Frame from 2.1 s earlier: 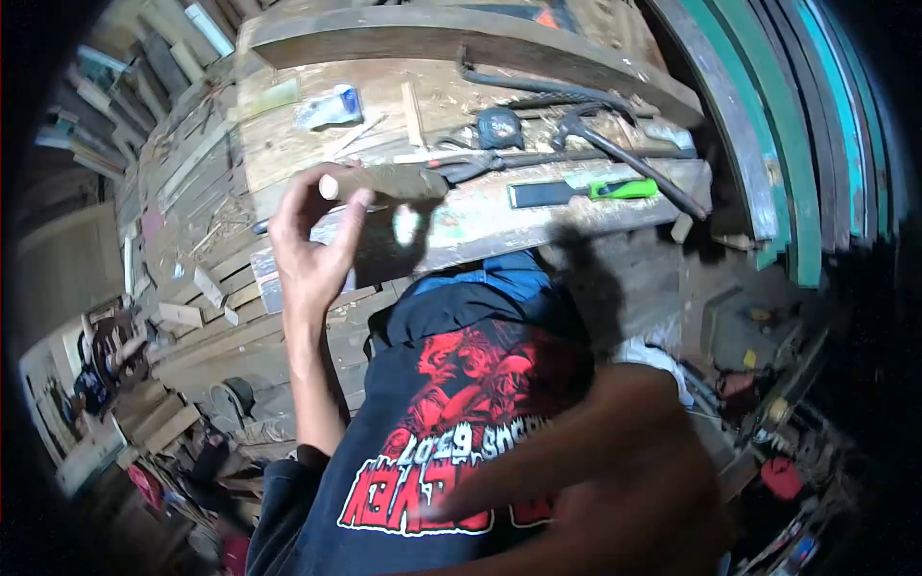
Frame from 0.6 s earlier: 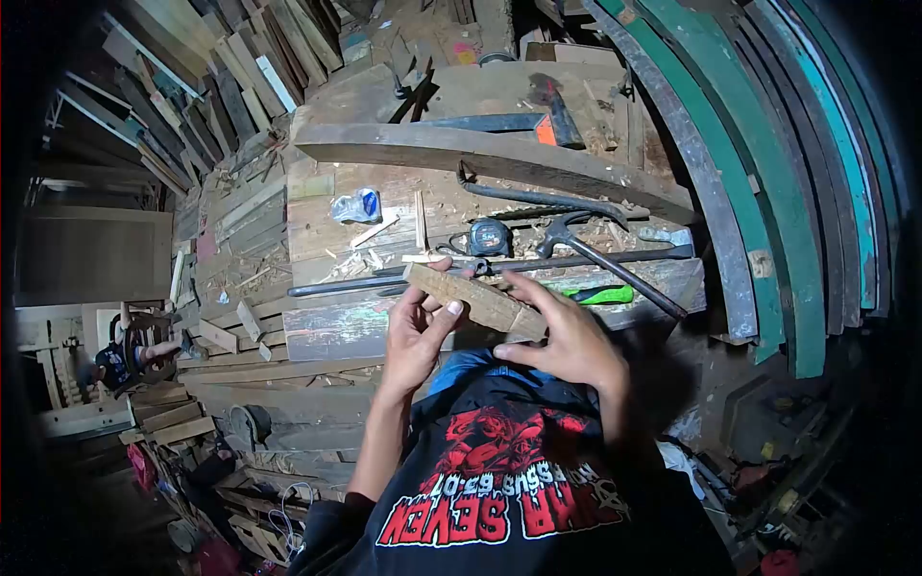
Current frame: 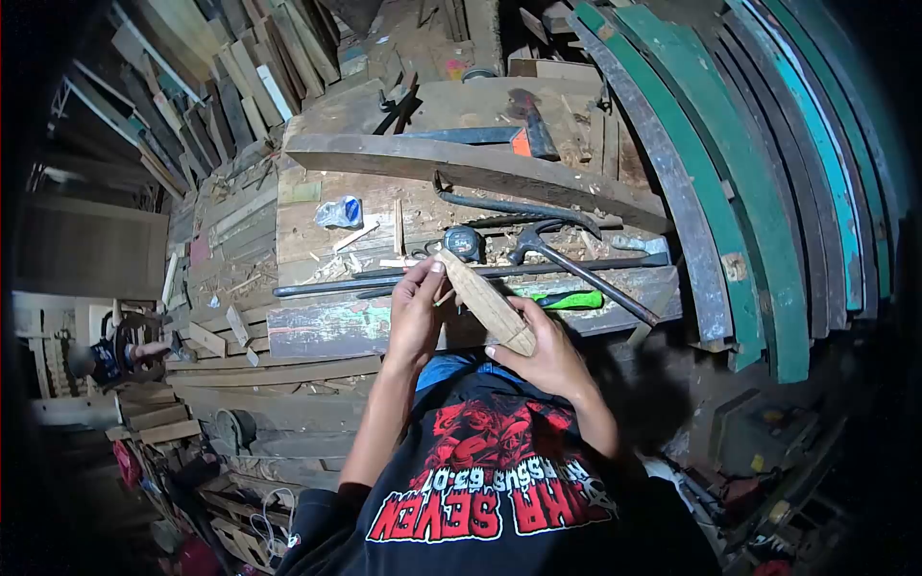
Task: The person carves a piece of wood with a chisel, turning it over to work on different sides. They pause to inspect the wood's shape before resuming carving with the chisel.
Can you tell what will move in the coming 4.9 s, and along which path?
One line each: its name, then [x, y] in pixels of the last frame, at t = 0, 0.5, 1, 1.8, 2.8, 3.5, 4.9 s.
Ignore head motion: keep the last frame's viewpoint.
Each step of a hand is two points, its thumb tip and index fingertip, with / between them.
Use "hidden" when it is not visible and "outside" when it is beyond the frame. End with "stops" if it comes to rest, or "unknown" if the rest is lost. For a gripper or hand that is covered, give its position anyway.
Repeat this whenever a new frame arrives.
tapered wood piece: [486, 302] [490, 286] [500, 281] [431, 296] [426, 321] [445, 340] [464, 348]
green-handled chisel: [550, 301] [550, 301] [550, 301] [550, 301] [592, 286] [556, 304] [578, 358]
left hand: [435, 266]/[448, 259] [421, 267]/[416, 241] [425, 289]/[424, 266] [420, 316]/[414, 294] [427, 339]/[414, 315] [453, 356]/[444, 336] [466, 398]/[450, 339]
right hand: [492, 350]/[508, 302] [528, 318]/[536, 283] [567, 288]/[568, 262] [553, 301]/[568, 265] [577, 272]/[584, 272] [532, 280]/[542, 294] [526, 354]/[544, 360]

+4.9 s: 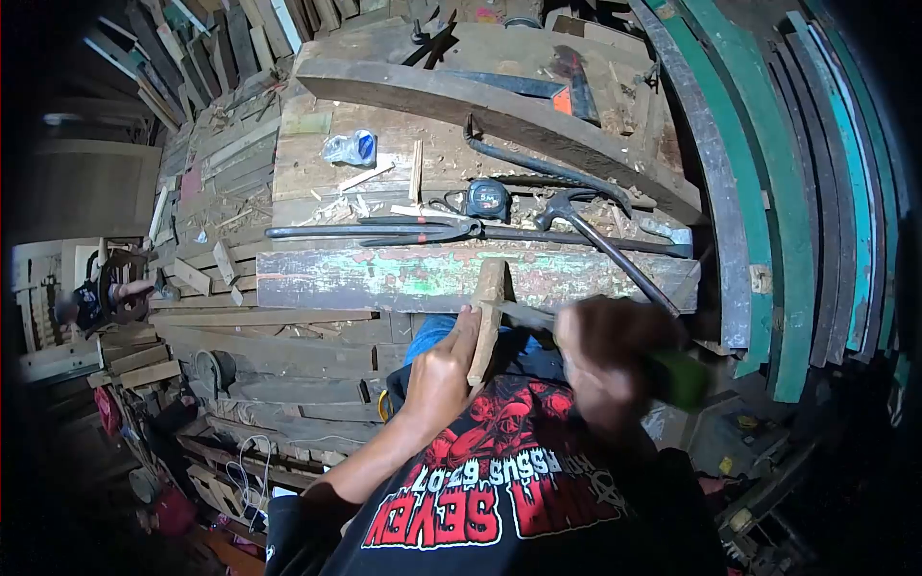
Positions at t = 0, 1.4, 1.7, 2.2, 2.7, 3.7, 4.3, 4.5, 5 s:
tapered wood piece: [487, 320] [494, 320] [496, 321] [494, 320] [503, 324] [504, 321] [510, 313] stops
green-handled chisel: [605, 346] [660, 323] [621, 308] [657, 317] [656, 319] [587, 285] [658, 300] [578, 300] [604, 298]
left hand: [481, 374]/[473, 308] [512, 342]/[495, 300] [511, 345]/[488, 318] [509, 338]/[487, 317] [523, 345]/[499, 321] [523, 343]/[501, 322] [527, 355]/[516, 328] [526, 351]/[515, 322] [543, 352]/[529, 329]
right hand: [607, 362]/[618, 367] [685, 330]/[696, 348] [613, 290]/[625, 308] [688, 312]/[689, 329] [692, 324]/[682, 341] [563, 273]/[578, 287] [711, 314]/[693, 327] [549, 281]/[571, 289] [587, 291]/[612, 299]

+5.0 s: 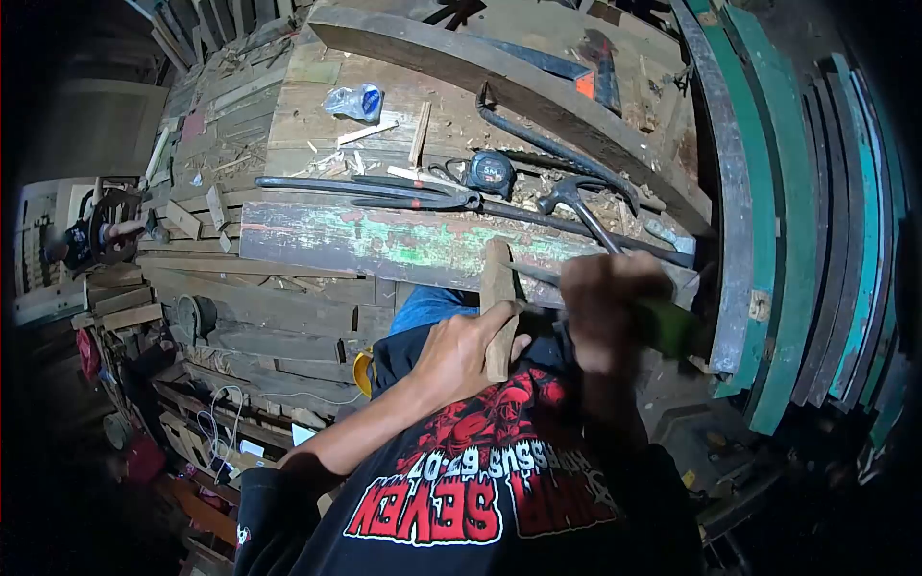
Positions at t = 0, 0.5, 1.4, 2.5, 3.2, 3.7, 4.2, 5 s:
green-handled chisel: [605, 302] [614, 266] [629, 276] [561, 253] [549, 271] [536, 261] [556, 248] [542, 294]
left hand: [527, 344]/[515, 317] [522, 332]/[512, 305] [521, 335]/[509, 309] [514, 345]/[505, 308] [510, 342]/[505, 304] [515, 342]/[502, 305] [507, 341]/[502, 305] [500, 351]/[511, 321]
right hand: [587, 291]/[612, 304] [623, 232]/[639, 260] [652, 253]/[668, 275] [540, 236]/[572, 254] [524, 242]/[546, 265] [502, 244]/[528, 262] [535, 224]/[560, 241] [512, 272]/[549, 290]

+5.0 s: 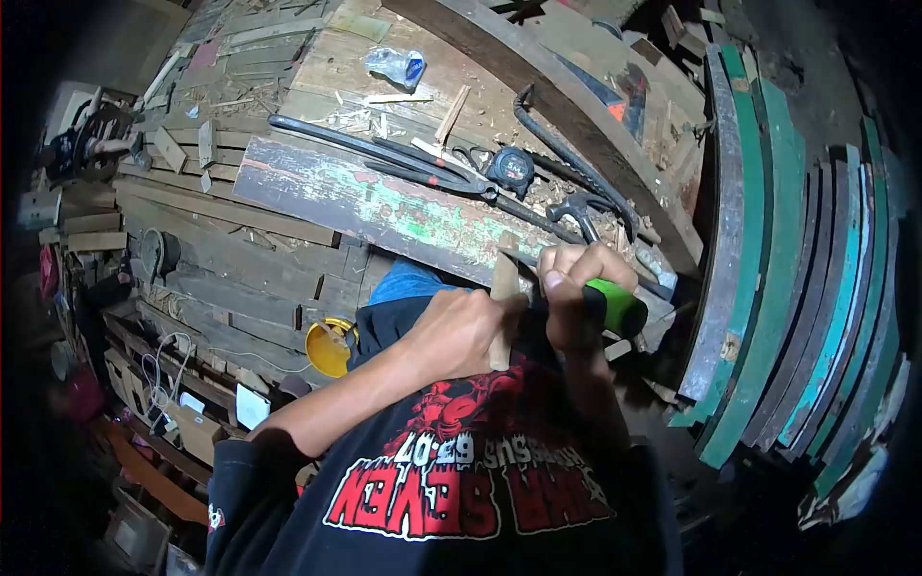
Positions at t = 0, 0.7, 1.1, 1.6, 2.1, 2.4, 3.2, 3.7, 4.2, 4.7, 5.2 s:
green-handled chisel: [572, 291] [647, 330] [659, 310] [575, 272] [608, 276] [604, 290] [612, 305] [574, 304] [646, 333] [624, 301] [584, 293]
right hand: [550, 264]/[577, 289] [633, 304]/[636, 310] [681, 311]/[679, 311] [550, 254]/[573, 278] [593, 252]/[614, 271] [604, 277]/[612, 297] [630, 298]/[624, 311] [564, 302]/[572, 307] [644, 307]/[649, 328] [617, 287]/[627, 305] [560, 275]/[581, 299]

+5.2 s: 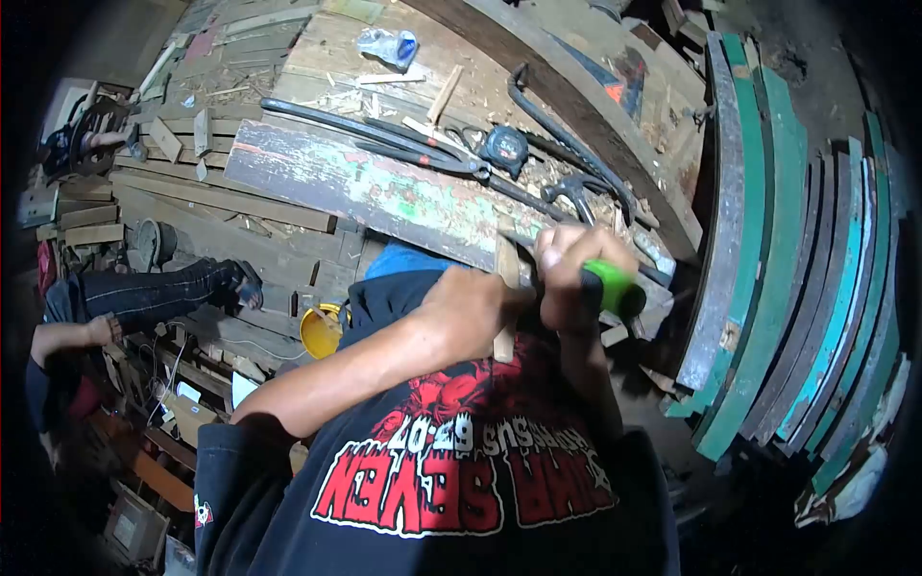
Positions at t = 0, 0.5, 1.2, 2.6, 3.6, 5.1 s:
tapered wood piece: [507, 282] [507, 275] [509, 264] [505, 260] [506, 287] [494, 273]
green-handled chisel: [576, 269] [603, 279] [582, 264] [708, 315] [614, 290] [587, 262]
left hand: [501, 318]/[524, 296] [502, 317]/[519, 302] [524, 331]/[525, 312] [509, 316]/[514, 302] [494, 336]/[520, 294] [507, 321]/[516, 291]
right hand: [550, 250]/[573, 276] [575, 257]/[609, 282] [558, 238]/[584, 265] [754, 339]/[747, 344] [596, 271]/[608, 293] [581, 281]/[600, 283]

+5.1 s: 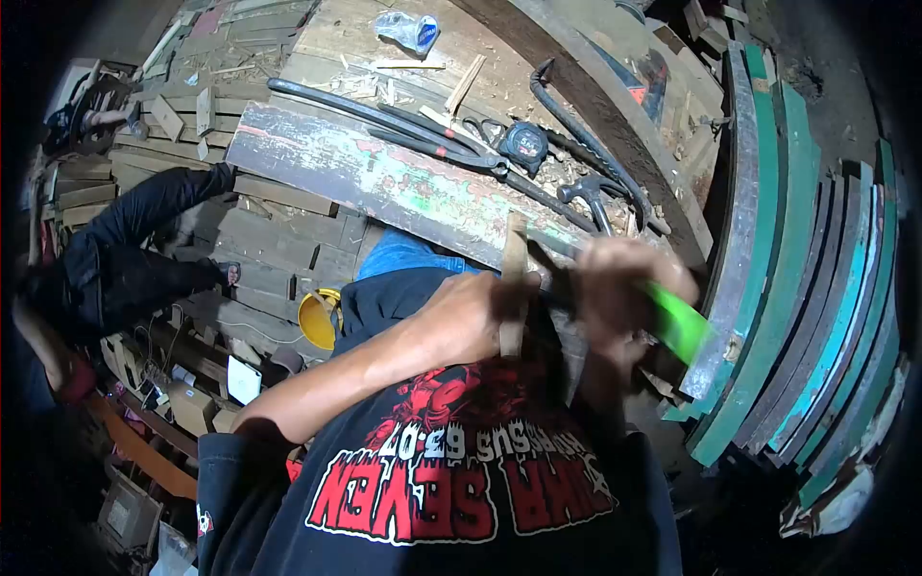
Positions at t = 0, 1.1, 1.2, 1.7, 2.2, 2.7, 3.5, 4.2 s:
tapered wood piece: [513, 278] [511, 282] [511, 282] [508, 281] [501, 294] [500, 285] [505, 291] [478, 264]
green-handled chisel: [622, 285] [665, 304] [694, 324] [664, 320] [561, 271] [624, 267] [617, 281] [672, 296]
left hand: [523, 327]/[534, 297] [532, 333]/[521, 297] [532, 335]/[521, 299] [531, 328]/[524, 291] [533, 327]/[525, 289] [523, 329]/[512, 292] [527, 331]/[521, 296] [493, 300]/[492, 245]
right hand: [617, 306]/[631, 305] [662, 280]/[656, 298] [678, 293]/[670, 309] [615, 276]/[630, 286] [581, 251]/[584, 263] [643, 249]/[641, 274] [610, 261]/[613, 277] [700, 269]/[693, 299]

